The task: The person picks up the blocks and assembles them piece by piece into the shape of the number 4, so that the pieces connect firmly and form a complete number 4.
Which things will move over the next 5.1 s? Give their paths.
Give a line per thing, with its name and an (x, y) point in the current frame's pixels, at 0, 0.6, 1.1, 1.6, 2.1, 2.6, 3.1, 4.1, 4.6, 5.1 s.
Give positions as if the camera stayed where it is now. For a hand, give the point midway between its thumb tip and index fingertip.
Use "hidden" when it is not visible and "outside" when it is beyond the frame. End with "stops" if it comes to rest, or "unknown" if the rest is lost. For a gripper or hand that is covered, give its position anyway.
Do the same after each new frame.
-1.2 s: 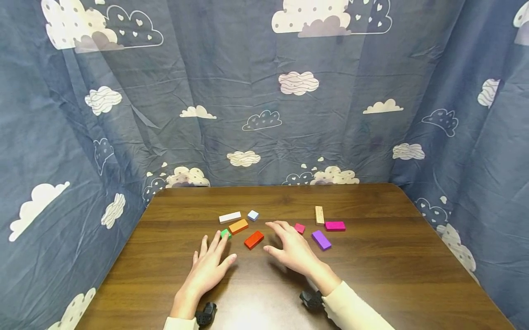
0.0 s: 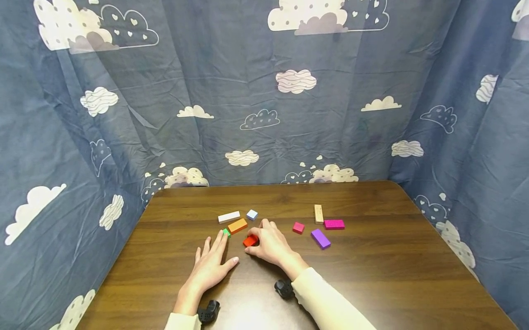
red rectangular block: (251, 240) (257, 240) (260, 238) (270, 248) (274, 258) stops
right hand: (256, 241) (262, 237) (268, 237) (279, 245) (282, 254) (283, 256) (282, 255) (297, 245) (316, 234) (323, 239)

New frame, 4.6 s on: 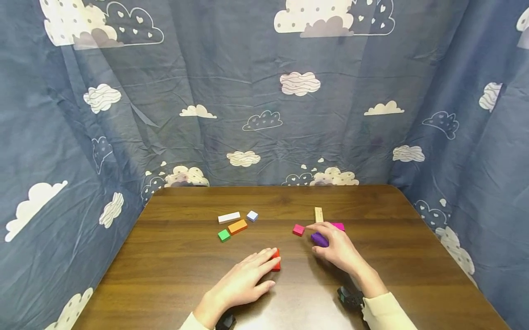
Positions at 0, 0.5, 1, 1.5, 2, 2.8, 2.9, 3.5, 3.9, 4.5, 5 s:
purple rectangular block: (321, 240) (321, 242) (320, 242) (320, 244) (319, 244) (310, 239) (306, 239) (285, 234) (279, 237) (277, 240) (274, 240)
right hand: (316, 237) (323, 242) (326, 242) (327, 243) (326, 244) (315, 239) (311, 237) (291, 234) (285, 238) (283, 241) (281, 240)

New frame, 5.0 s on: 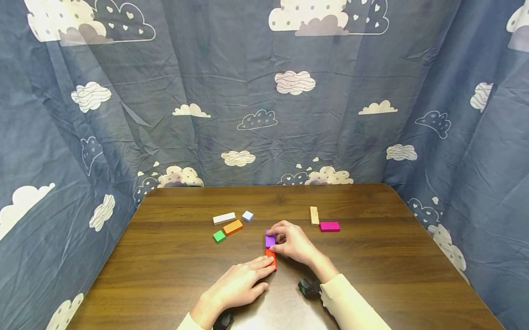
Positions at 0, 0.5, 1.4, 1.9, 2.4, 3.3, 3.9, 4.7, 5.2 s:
left hand: (280, 274) (279, 274) (279, 274) (279, 274) (280, 274) (280, 275) (281, 272) (283, 260) (281, 256)
right hand: (277, 240) (277, 240) (276, 239) (277, 239) (277, 239) (278, 239) (281, 233) (300, 226) (300, 229)

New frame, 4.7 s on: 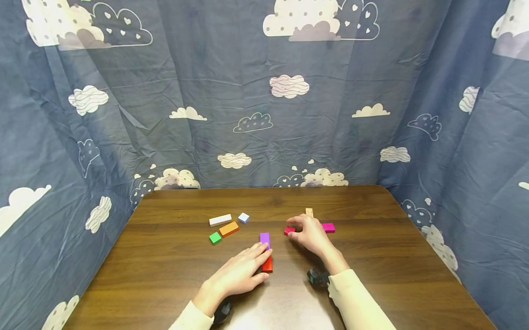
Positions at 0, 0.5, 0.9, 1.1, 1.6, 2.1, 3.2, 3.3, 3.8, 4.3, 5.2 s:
small pink square block: (289, 230) (289, 230) (290, 230) (290, 231) (290, 231) (290, 231) (273, 224) (271, 224) (267, 226) (264, 229) (264, 229)
right hand: (296, 227) (295, 230) (296, 230) (296, 230) (297, 231) (297, 231) (280, 224) (279, 224) (275, 225) (271, 228) (271, 228)

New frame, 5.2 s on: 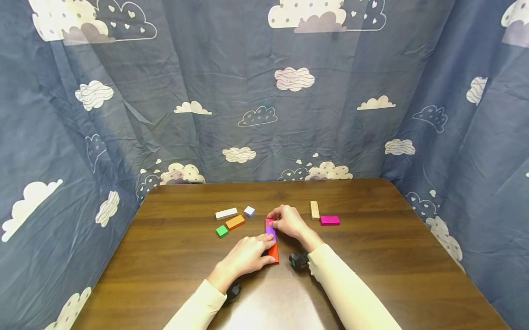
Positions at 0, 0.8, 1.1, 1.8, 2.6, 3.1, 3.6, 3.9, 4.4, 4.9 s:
right hand: (276, 221) (276, 220) (276, 220) (281, 213) (310, 206) (327, 209) (333, 218) stops

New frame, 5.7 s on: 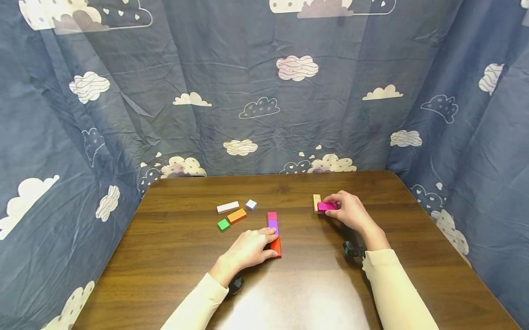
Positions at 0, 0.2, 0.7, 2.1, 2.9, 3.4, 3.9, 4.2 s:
magenta rectangular block: (327, 207) (324, 207) (310, 208) (287, 215) stops
right hand: (332, 207) (328, 207) (314, 209) (292, 215) stops

